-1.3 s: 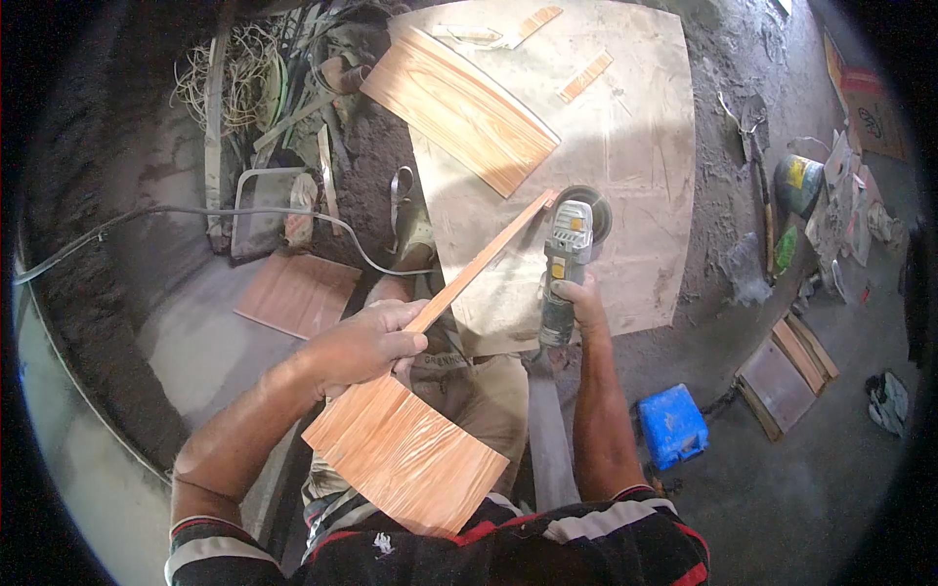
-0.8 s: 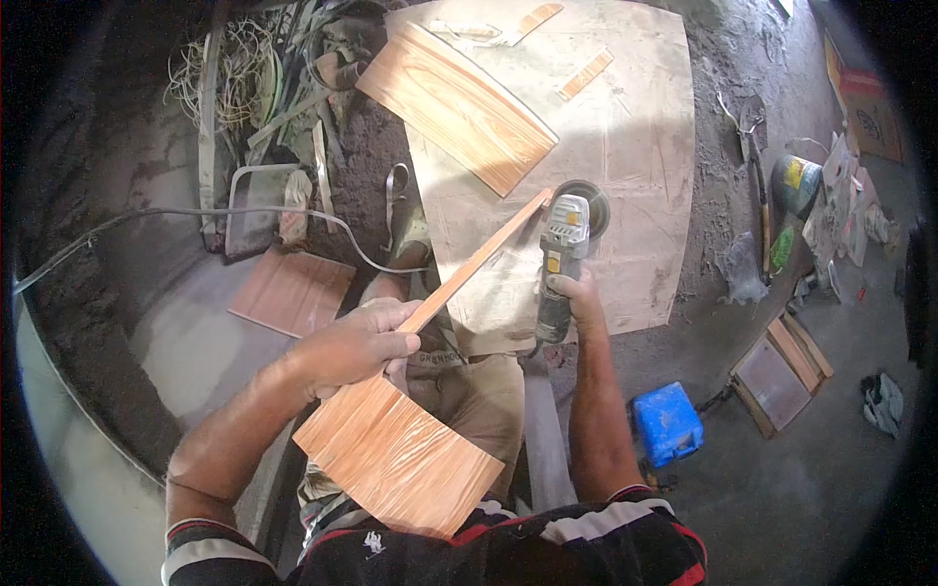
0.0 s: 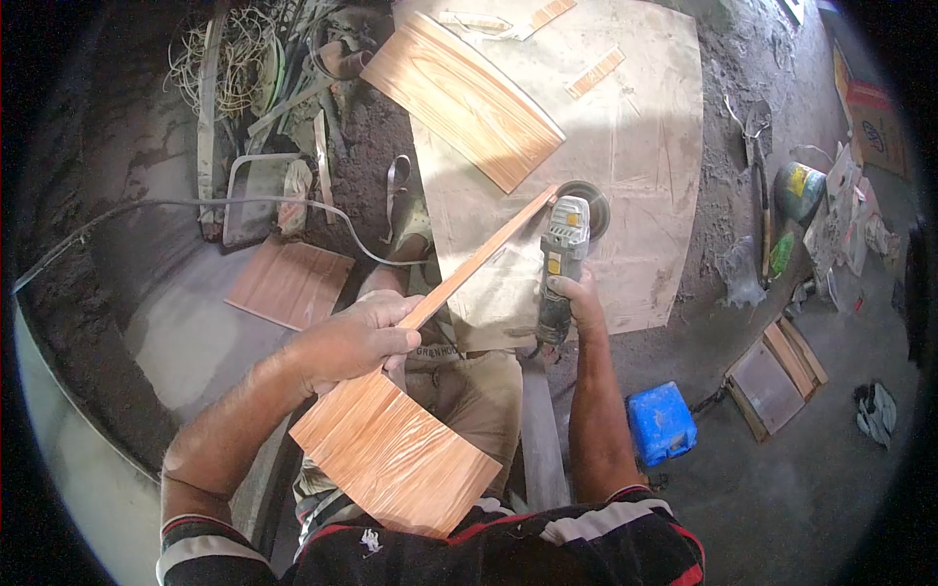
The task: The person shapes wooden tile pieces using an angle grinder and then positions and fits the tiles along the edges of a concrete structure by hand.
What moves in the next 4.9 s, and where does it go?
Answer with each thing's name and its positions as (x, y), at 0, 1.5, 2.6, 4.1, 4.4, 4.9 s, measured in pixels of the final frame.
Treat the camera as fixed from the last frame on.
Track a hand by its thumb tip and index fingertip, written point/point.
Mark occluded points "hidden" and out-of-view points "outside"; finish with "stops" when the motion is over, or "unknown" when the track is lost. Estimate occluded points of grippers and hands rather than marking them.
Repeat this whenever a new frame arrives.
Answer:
L-shaped wood-grain tile with a long thin arm: (394, 437) (398, 440) (369, 416) (385, 426) stops
left hand: (425, 345)/(440, 309) (419, 344)/(438, 312) (397, 331)/(416, 300) (410, 343)/(421, 301) (410, 337)/(419, 298) (403, 335)/(421, 302)
right hand: (556, 279)/(552, 265) (549, 286)/(548, 263) (550, 296)/(552, 269) (541, 288)/(549, 261) (543, 289)/(550, 263) (543, 296)/(554, 271)

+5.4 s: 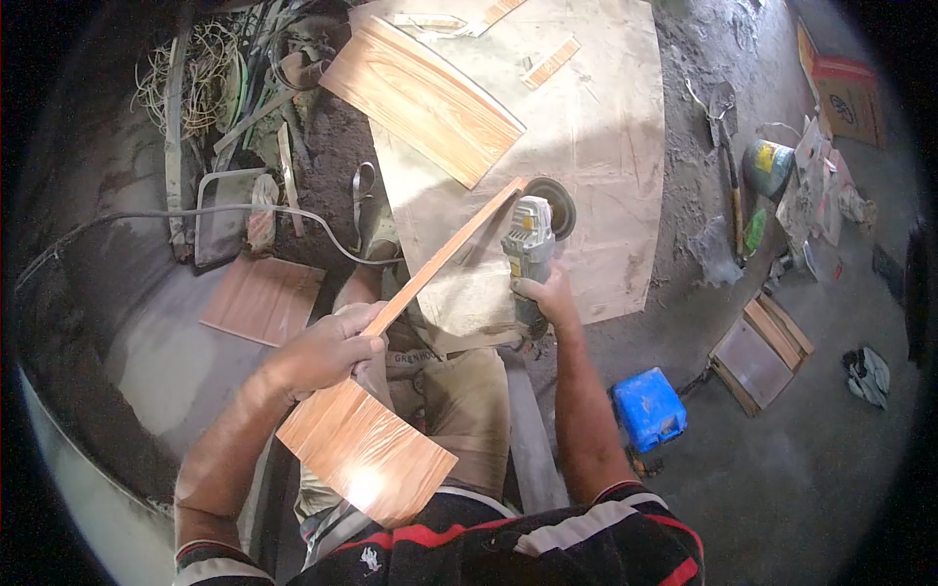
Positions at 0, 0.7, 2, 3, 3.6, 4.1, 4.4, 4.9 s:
L-shaped wood-grain tile with a long thin arm: (365, 438) (361, 434) (362, 431) (363, 430) (366, 432) (358, 424) (359, 407) (364, 395)
grey corded angle grinder: (531, 246) (529, 247) (533, 242) (536, 241) (533, 242) (571, 273) (584, 295) (553, 279)
right hand: (515, 282)/(524, 258) (516, 284)/(517, 262) (521, 281)/(519, 261) (527, 279)/(520, 257) (523, 281)/(520, 257) (545, 309)/(546, 283) (560, 327)/(560, 305) (535, 315)/(541, 290)

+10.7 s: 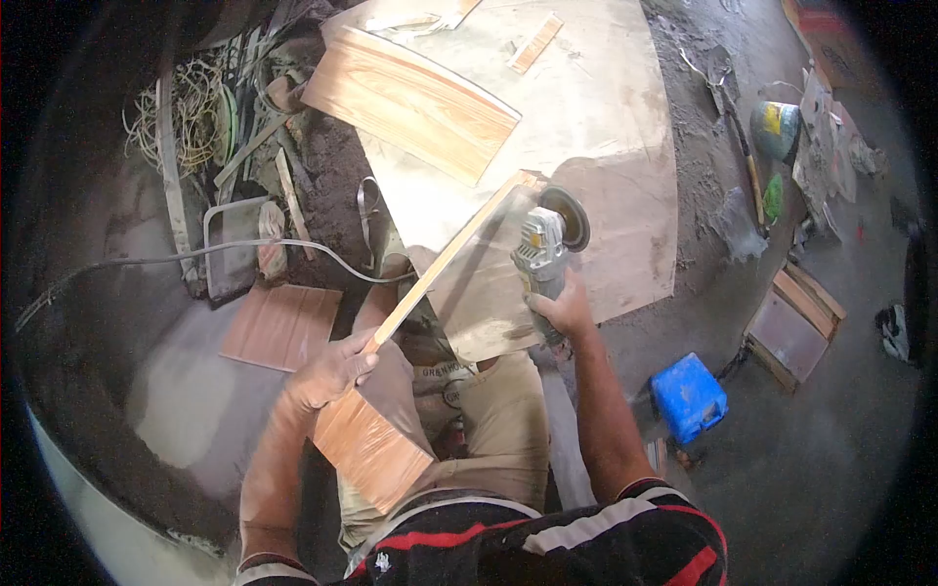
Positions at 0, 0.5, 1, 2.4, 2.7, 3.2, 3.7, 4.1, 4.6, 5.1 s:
L-shaped wood-grain tile with a long thin arm: (369, 439) (376, 421) (377, 434) (367, 438) (367, 440) (370, 446) (434, 433) (507, 291) (528, 252) (523, 286)
grey corded angle grinder: (545, 253) (537, 261) (521, 248) (522, 246) (523, 244) (525, 253) (627, 339) (629, 370) (621, 378) (636, 368)
left hand: (382, 359)/(390, 350) (379, 354)/(382, 329) (382, 365)/(387, 337) (379, 363)/(387, 340) (378, 362)/(385, 340) (383, 362)/(395, 346) (438, 335)/(440, 288) (515, 213)/(510, 182) (535, 187)/(520, 159) (527, 205)/(512, 167)
right hand: (527, 297)/(538, 266) (524, 302)/(540, 269) (512, 292)/(527, 255) (512, 289)/(529, 255) (511, 289)/(526, 253) (517, 301)/(531, 265) (588, 374)/(600, 341) (601, 387)/(612, 371) (592, 395)/(601, 376) (605, 389)/(616, 373)

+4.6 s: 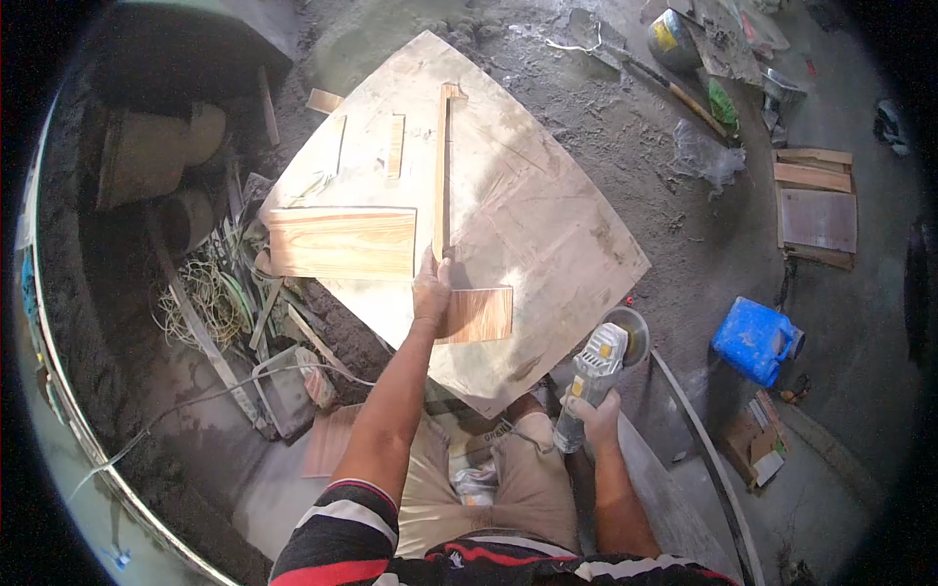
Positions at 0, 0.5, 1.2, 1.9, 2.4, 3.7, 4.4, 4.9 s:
L-shaped wood-grain tile with a long thin arm: (469, 309) (467, 339) (415, 476) (412, 476) (411, 478) (414, 479) (412, 478) (452, 378)
grey corded angle grinder: (595, 375) (597, 361) (512, 291) (489, 264) (488, 259) (491, 257) (489, 258) (607, 317)
left hand: (445, 259)/(427, 243) (435, 279)/(415, 257) (401, 392)/(407, 368) (385, 384)/(393, 353) (385, 383)/(393, 355) (388, 377)/(393, 353) (388, 384)/(390, 354) (417, 308)/(399, 272)
right hand: (570, 402)/(578, 381) (572, 393)/(581, 374) (509, 332)/(521, 299) (496, 299)/(495, 272) (493, 294)/(494, 264) (500, 291)/(501, 261) (495, 297)/(498, 264) (584, 349)/(590, 330)

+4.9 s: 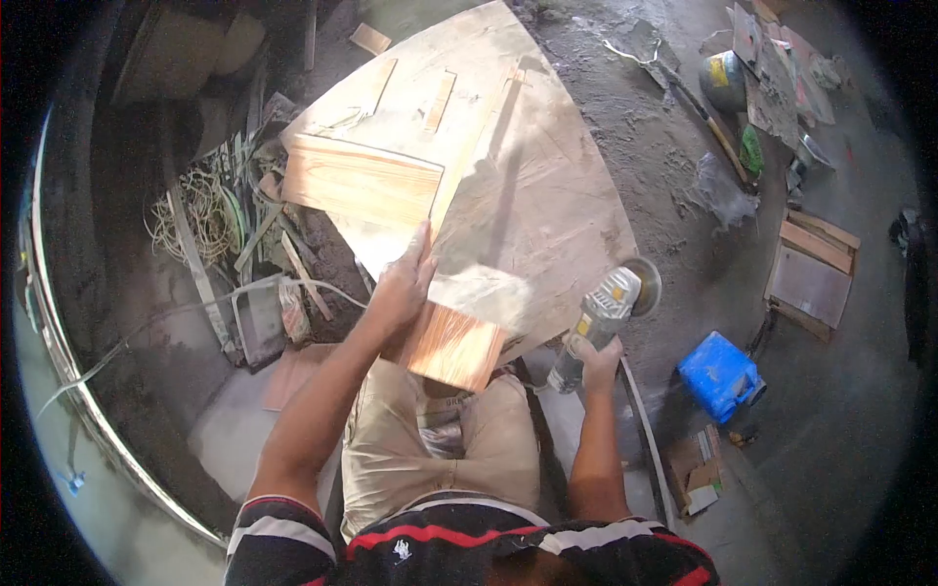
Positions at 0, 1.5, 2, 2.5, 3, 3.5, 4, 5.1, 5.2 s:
L-shaped wood-grain tile with a long thin arm: (446, 338) (498, 265) (489, 263) stops
grey corded angle grinder: (604, 315) (590, 333) (590, 367) (547, 403) (567, 414) (559, 421) (567, 415) (615, 428) (620, 440)
left hand: (434, 263)/(422, 224) (484, 216)/(470, 186) (568, 387)/(568, 360) (538, 421)/(549, 396) (510, 494)/(523, 454) (445, 455)/(447, 442) (467, 477)/(461, 466) (366, 439)/(367, 432) (367, 439)/(366, 431)
right hand: (577, 339)/(585, 323) (560, 355)/(567, 339) (564, 383)/(568, 357) (539, 417)/(530, 399) (565, 409)/(554, 399) (567, 404)/(553, 394) (576, 396)/(566, 392) (645, 409)/(626, 390) (656, 425)/(630, 401)

